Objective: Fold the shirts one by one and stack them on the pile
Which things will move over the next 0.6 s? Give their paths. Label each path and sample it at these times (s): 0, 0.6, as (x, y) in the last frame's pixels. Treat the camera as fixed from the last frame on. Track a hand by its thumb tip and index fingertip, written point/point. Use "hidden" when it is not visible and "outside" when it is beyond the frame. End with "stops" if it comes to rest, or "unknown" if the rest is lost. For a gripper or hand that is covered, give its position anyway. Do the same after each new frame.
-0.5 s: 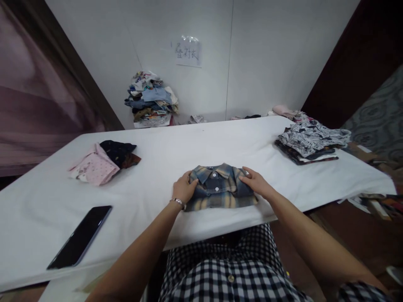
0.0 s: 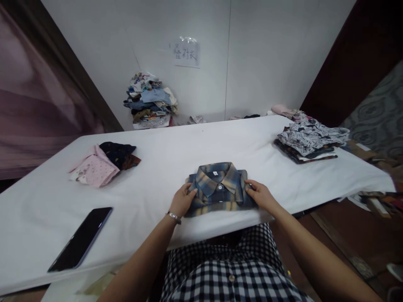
left hand: (196, 190)/(195, 186) (196, 180)/(193, 176)
right hand: (245, 189)/(243, 182) (242, 174)/(245, 161)

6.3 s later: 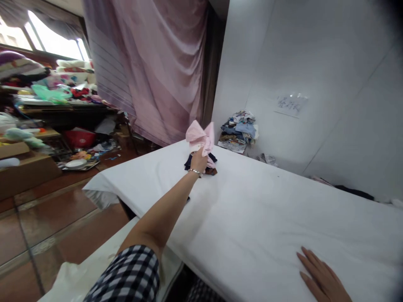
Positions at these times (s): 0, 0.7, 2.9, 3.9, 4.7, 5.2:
pink dotted shirt with white collar: (201, 138) (260, 212) (263, 234) (279, 204) (273, 213) (298, 246)
left hand: (205, 155)/(208, 151) (261, 245)/(265, 230) (244, 218)/(252, 218) (244, 158)/(240, 153) (273, 234)/(275, 239) (233, 209)/(234, 209)
right hand: (304, 281)/(298, 256) (292, 239)/(289, 227) (280, 207)/(278, 217) (336, 199)/(330, 191) (324, 257)/(318, 250) outside/(402, 285)

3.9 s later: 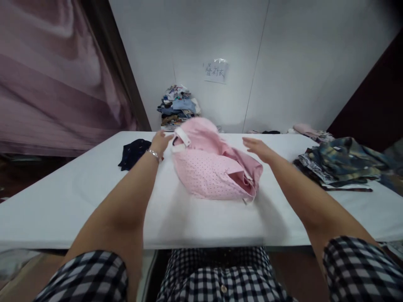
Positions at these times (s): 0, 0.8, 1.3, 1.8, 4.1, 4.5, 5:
pink dotted shirt with white collar: (214, 164) (214, 172) (232, 185) (234, 178) (227, 175) (227, 173) (231, 170)
left hand: (175, 137)/(171, 133) (217, 187)/(220, 189) (180, 186)/(182, 185) (205, 201)/(205, 204) (206, 196)/(205, 187) (206, 196)/(205, 188) (203, 192)/(206, 190)
right hand: (243, 143)/(242, 139) (247, 182)/(245, 181) (284, 176)/(281, 175) (284, 162)/(283, 159) (245, 155)/(247, 151) (247, 148)/(248, 145) (257, 202)/(254, 190)

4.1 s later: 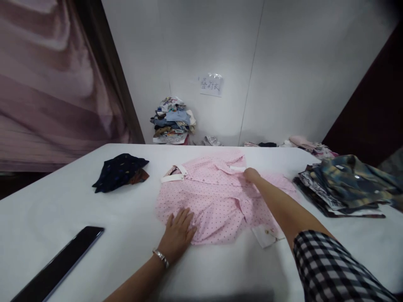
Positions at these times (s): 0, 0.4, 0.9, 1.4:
pink dotted shirt with white collar: (220, 197) (220, 196) (225, 193) (226, 203)
left hand: (194, 227)/(194, 214) (194, 228)/(194, 214) (191, 222)/(195, 217) (193, 238)/(197, 224)
right hand: (241, 172)/(244, 168) (243, 166)/(244, 162) (256, 237)/(252, 219) (296, 237)/(289, 235)

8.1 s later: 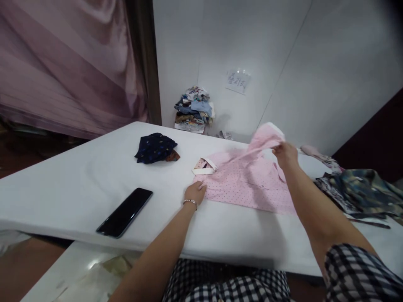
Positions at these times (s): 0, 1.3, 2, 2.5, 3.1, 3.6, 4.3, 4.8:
pink dotted shirt with white collar: (249, 178) (251, 180) (260, 183) (265, 186) (258, 182) (255, 182) (249, 180) (252, 182)
left hand: (205, 186)/(204, 188) (201, 182)/(200, 181) (201, 187)/(200, 183) (205, 187)/(206, 184) (230, 197)/(226, 184) (205, 191)/(206, 189) (232, 190)/(228, 181) (235, 192)/(230, 182)

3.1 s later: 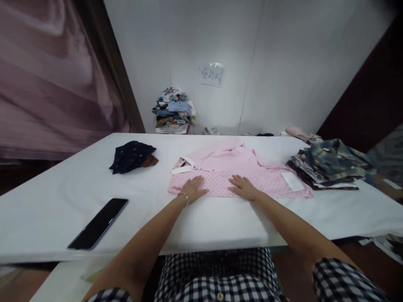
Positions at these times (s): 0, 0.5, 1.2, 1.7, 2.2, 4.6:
left hand: (207, 191)/(204, 179) (181, 190)/(184, 188) (210, 184)/(207, 176) (213, 185)/(209, 176) (212, 184)/(209, 176) (196, 163)/(192, 167)
right hand: (231, 188)/(229, 179) (279, 188)/(277, 185) (244, 142)/(244, 141) (238, 140)/(238, 139) (241, 156)/(240, 146) (269, 159)/(267, 159)

